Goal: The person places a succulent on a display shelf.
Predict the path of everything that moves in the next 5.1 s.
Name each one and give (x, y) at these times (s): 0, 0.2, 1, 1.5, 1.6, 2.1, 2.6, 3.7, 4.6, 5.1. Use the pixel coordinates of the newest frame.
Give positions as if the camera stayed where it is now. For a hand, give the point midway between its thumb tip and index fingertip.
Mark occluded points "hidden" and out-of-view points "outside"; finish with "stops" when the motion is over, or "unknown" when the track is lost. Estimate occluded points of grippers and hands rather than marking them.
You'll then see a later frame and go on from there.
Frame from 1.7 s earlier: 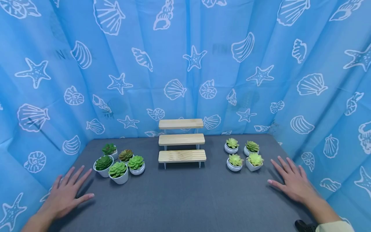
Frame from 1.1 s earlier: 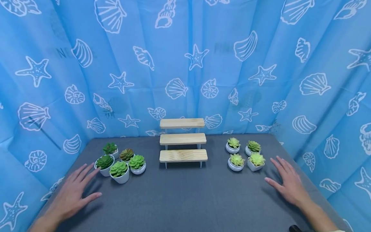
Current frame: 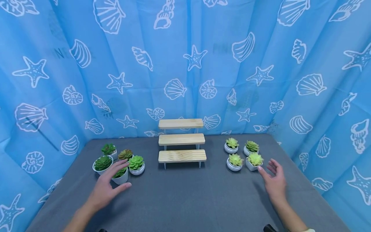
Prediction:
light green succulent in square white pot: (254, 162) (254, 162) (254, 162) (254, 162) (254, 162) (254, 161) (255, 157) (234, 137) (216, 121) (207, 117)
left hand: (134, 172) (139, 170) (154, 161) (160, 160) (161, 160) (163, 159) (165, 157) stops
right hand: (270, 163) (268, 162) (262, 162) (262, 163) (262, 163) (261, 164) (261, 160) (240, 138) (222, 122) (213, 117)

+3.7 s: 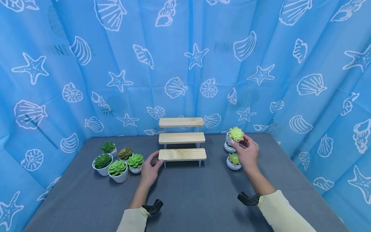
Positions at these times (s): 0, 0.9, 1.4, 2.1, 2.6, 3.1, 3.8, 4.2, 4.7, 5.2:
light green succulent in square white pot: (235, 137) (216, 120) (208, 116) (200, 115) (198, 115) stops
right hand: (241, 138) (222, 121) (214, 116) (208, 115) (206, 115) (205, 114) (206, 113) (214, 119) (225, 134) (236, 148)

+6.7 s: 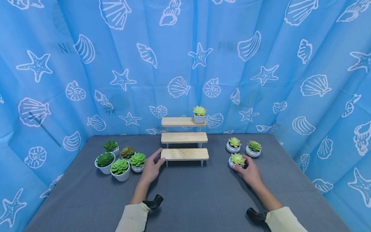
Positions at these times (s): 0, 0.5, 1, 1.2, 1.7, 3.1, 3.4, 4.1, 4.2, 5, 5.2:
light green succulent in round white pot: (237, 161) (233, 159) (229, 145) (226, 141) (215, 133) (202, 131) stops
right hand: (241, 161) (238, 158) (234, 145) (230, 141) (220, 132) (206, 130) (207, 130) (225, 141) (227, 143) (239, 151) (241, 150)

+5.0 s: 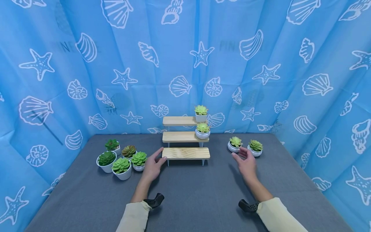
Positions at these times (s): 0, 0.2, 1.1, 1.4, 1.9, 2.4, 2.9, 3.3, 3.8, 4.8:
light green succulent in round white pot: (235, 144) (235, 144) (235, 143) (235, 143) (234, 146) (232, 150) (228, 153) (222, 152) (211, 149) (194, 149)
right hand: (240, 150) (243, 149) (241, 146) (240, 145) (239, 148) (237, 152) (234, 155) (228, 154) (216, 150) (199, 151)

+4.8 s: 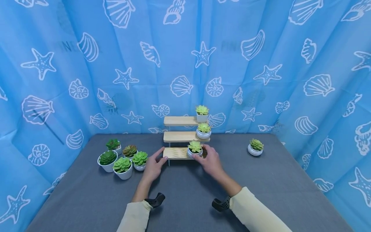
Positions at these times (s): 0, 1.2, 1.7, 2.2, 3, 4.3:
right hand: (200, 151) (198, 149) (220, 152) (239, 156) (261, 149) (262, 148)

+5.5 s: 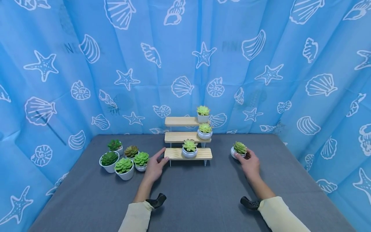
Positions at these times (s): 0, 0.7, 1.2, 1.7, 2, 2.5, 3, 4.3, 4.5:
olive green succulent in round white pot: (239, 150) (224, 150) (213, 149) (207, 148) stops
right hand: (245, 151) (229, 151) (218, 149) (212, 149) (210, 148) (211, 151) (212, 150) stops

